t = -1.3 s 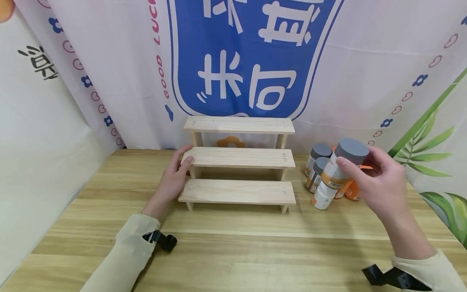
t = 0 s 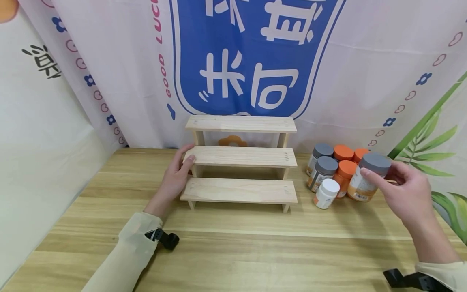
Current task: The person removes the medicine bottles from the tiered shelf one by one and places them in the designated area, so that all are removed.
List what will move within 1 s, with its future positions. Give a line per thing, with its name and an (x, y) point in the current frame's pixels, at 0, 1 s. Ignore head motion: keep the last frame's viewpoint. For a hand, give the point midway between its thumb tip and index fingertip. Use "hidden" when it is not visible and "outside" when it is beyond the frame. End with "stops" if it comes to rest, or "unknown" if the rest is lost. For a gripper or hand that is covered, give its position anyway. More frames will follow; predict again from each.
gray-lidded medicine bottle with white and orange label: (368, 177) (349, 195)
right hand: (360, 168) (344, 187)

